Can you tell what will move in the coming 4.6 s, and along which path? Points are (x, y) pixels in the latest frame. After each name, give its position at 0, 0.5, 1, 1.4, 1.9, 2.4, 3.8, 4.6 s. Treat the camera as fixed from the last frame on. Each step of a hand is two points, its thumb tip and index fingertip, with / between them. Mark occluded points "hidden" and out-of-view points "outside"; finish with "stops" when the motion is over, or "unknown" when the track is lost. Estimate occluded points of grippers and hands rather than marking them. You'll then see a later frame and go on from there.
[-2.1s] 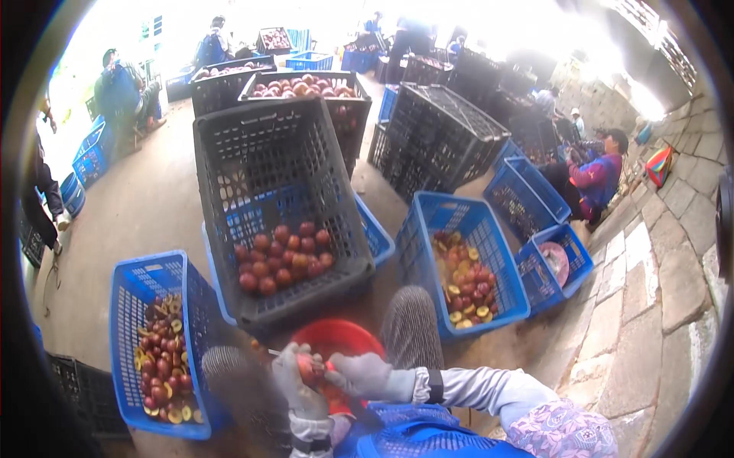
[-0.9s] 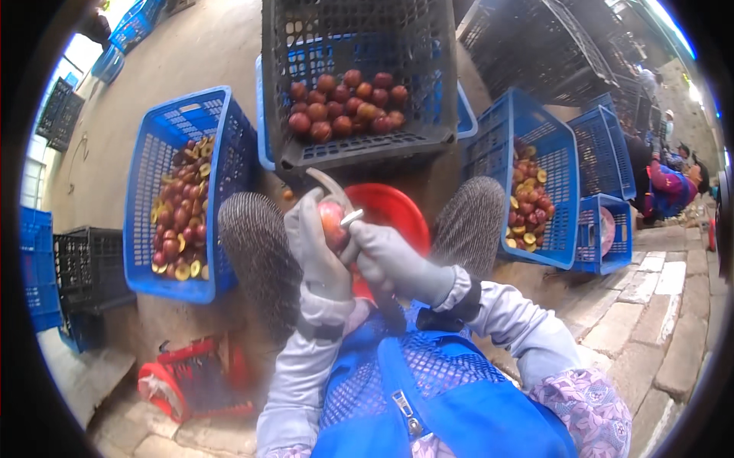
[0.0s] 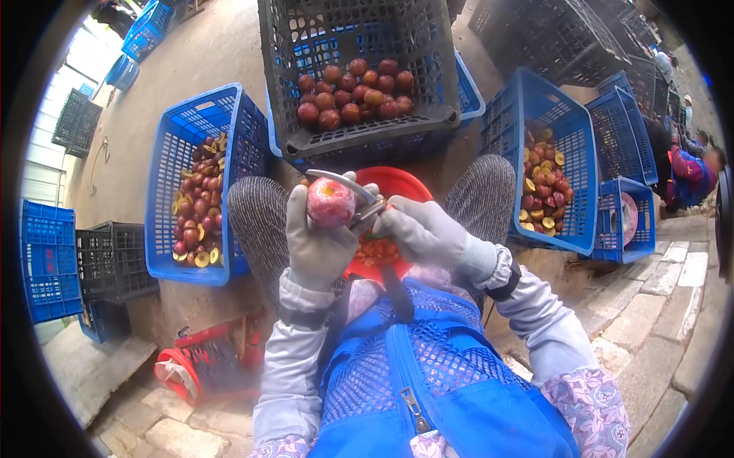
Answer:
curved knife with red handle: (373, 203) (369, 209) (383, 224) (387, 228) (385, 227) (386, 232) (373, 204) hidden
red plum: (330, 203) (335, 204) (354, 206) (361, 212) (362, 217) (359, 222) (311, 211) hidden
left hand: (293, 190)/(348, 175) (298, 197)/(348, 178) (339, 199)/(373, 186) (371, 210)/(372, 194) (375, 218)/(370, 195) (377, 232)/(364, 205) (279, 183)/(313, 177) (331, 192)/(335, 203)
right hand: (389, 212)/(383, 229) (382, 218)/(367, 217) (389, 239)/(386, 235) (386, 245)/(385, 248) (387, 244)/(385, 251) (387, 244)/(388, 247) (382, 203)/(397, 203) (345, 184)/(344, 197)

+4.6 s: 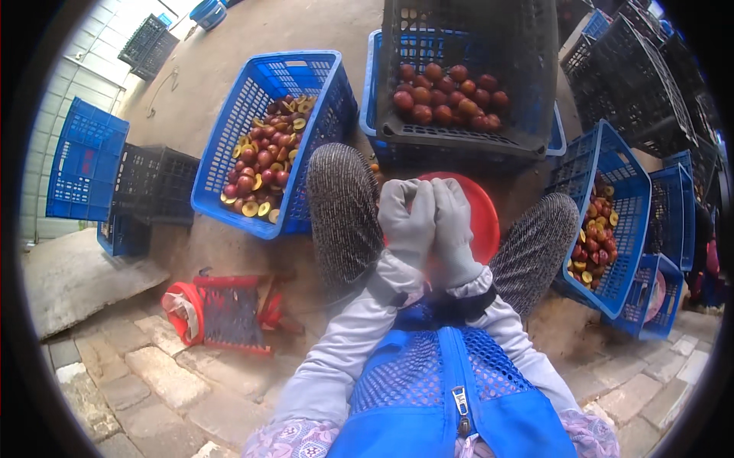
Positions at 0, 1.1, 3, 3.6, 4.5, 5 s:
curved knife with red handle: hidden hidden hidden (443, 213) (478, 207) (479, 201)
red plum: hidden hidden (470, 86) (427, 117) (454, 210) (435, 193)
left hand: (419, 181)/(419, 193) (413, 192)/(434, 211) (455, 64)/(471, 73) (405, 91)/(446, 104) (445, 181)/(472, 194) (426, 182)/(442, 175)
right hand: (435, 178)/(429, 190) (470, 162)/(452, 180) (420, 255)/(413, 247) (454, 229)/(455, 216) (470, 229)/(463, 242) (481, 215)/(473, 217)

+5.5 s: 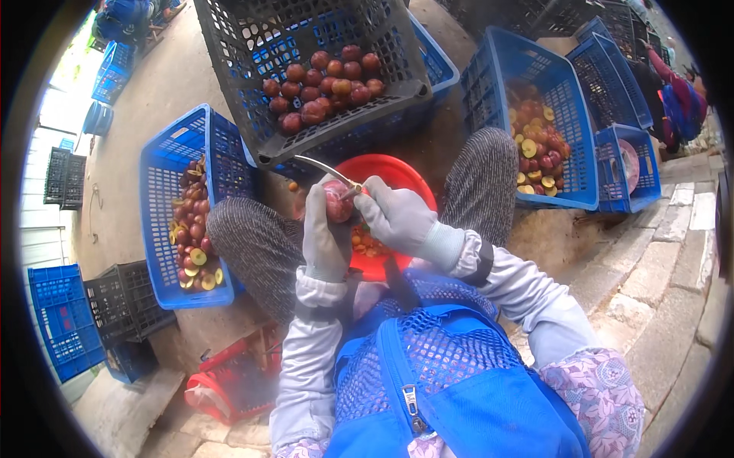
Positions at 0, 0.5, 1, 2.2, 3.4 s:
curved knife with red handle: (354, 188) (361, 187) (361, 189) (377, 214) (375, 224)
red plum: (336, 202) (334, 202) (339, 202) (352, 205) (334, 218)
left hand: (309, 191)/(337, 176) (337, 190)/(325, 181) (307, 191)/(345, 172) (368, 203)/(363, 188) (354, 236)/(317, 191)
right hand: (359, 202)/(371, 199) (362, 193)/(361, 209) (377, 179)/(376, 226) (377, 224)/(378, 218) (375, 236)/(385, 234)

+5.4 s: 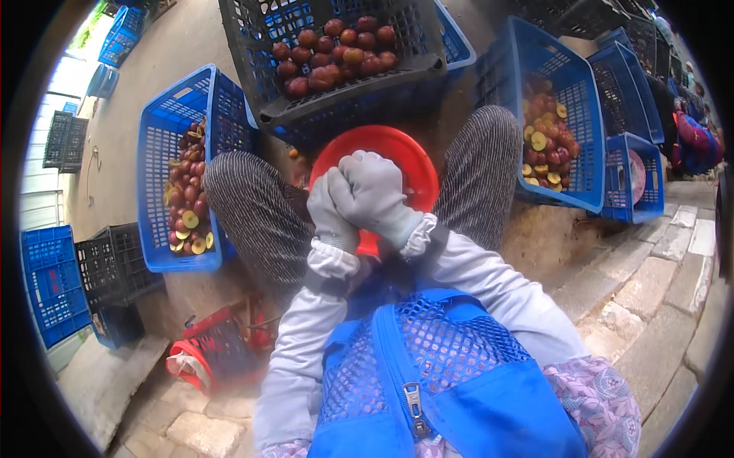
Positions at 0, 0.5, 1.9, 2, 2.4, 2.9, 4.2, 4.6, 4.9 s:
black plastic crate of whole plums: (331, 32) (331, 32) (331, 32) (331, 32) (316, 2) outside outside outside outside
left hand: (350, 185)/(344, 178) (376, 199)/(360, 190) (208, 104)/(200, 94) (240, 81)/(217, 78) (254, 75)/(254, 74) (310, 93)/(304, 84) (342, 84)/(348, 80) (340, 90)/(342, 75) (287, 62)/(284, 57)
right hand: (332, 176)/(346, 182) (347, 188)/(358, 194) outside outside outside outside outside outside unknown

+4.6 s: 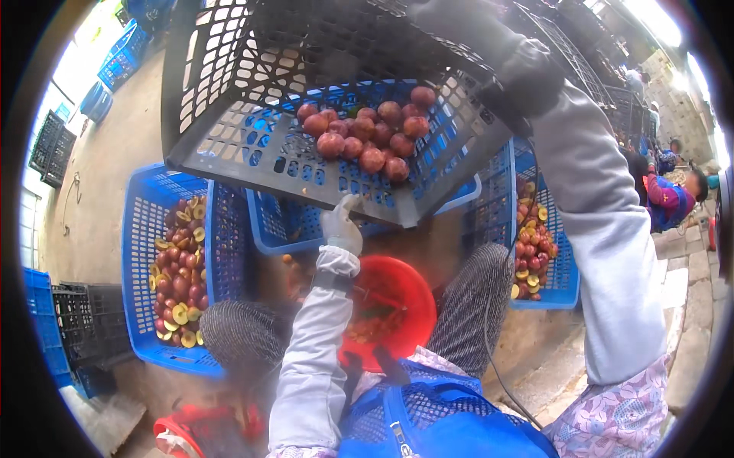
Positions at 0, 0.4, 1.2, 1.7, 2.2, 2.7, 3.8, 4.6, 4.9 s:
curved knife with red handle: (373, 298) (373, 298) (373, 298) (373, 298) (373, 298) (382, 297) (362, 306) (353, 266) (370, 302)
red plum: hidden hidden hidden hidden hidden hidden (294, 259) (284, 289) (329, 293)
black plastic crate of whole plums: (333, 86) (356, 81) (408, 85) (392, 95) (365, 172) (377, 193) stops
left hand: (350, 214)/(353, 197) (306, 192)/(301, 182) (259, 50)/(247, 33) (247, 53)/(239, 35) (218, 55)/(206, 29) (290, 152)/(276, 131) (258, 252)/(307, 231) (254, 279)/(299, 261) (297, 286)/(342, 264)
right hand: (412, 5)/outside (534, 39)/(531, 22) (457, 160)/(465, 151) (406, 186)/(413, 183) (386, 226)/(384, 230) (366, 301)/(366, 293) (365, 314)/(364, 307) (359, 272)/(347, 270) (370, 316)/(374, 300)

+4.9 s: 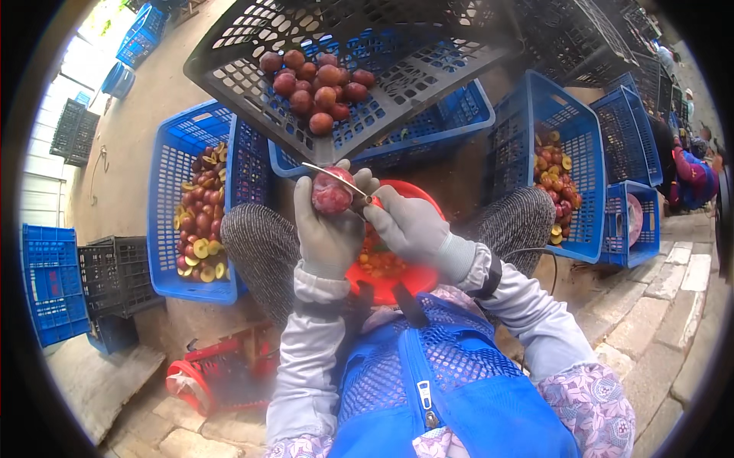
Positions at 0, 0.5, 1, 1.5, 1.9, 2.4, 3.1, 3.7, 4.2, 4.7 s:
curved knife with red handle: (368, 197) (376, 201) (406, 209) (416, 211) (406, 216) (411, 228) (424, 233) (433, 229) (427, 235) (441, 168)
red plum: (331, 191) (345, 194) (373, 200) (382, 199) (381, 204) (376, 213) (374, 221) (368, 215) (367, 219) (370, 209)
left hand: (301, 182)/(345, 165) (320, 191)/(357, 172) (381, 202)/(377, 180) (393, 203)/(398, 179) (395, 216)/(393, 186) (395, 221)/(369, 178) (390, 247)/(367, 184) (380, 238)/(366, 186) (380, 245)/(367, 192) (381, 238)/(373, 178)
right hand: (368, 213)/(376, 203) (377, 216)/(380, 200) (406, 225)/(402, 216) (410, 226)/(415, 219) (405, 229)/(411, 223) (409, 242)/(418, 240) (423, 249)/(435, 243) (431, 247)/(445, 239) (423, 249)/(437, 247) (423, 184)/(418, 188)

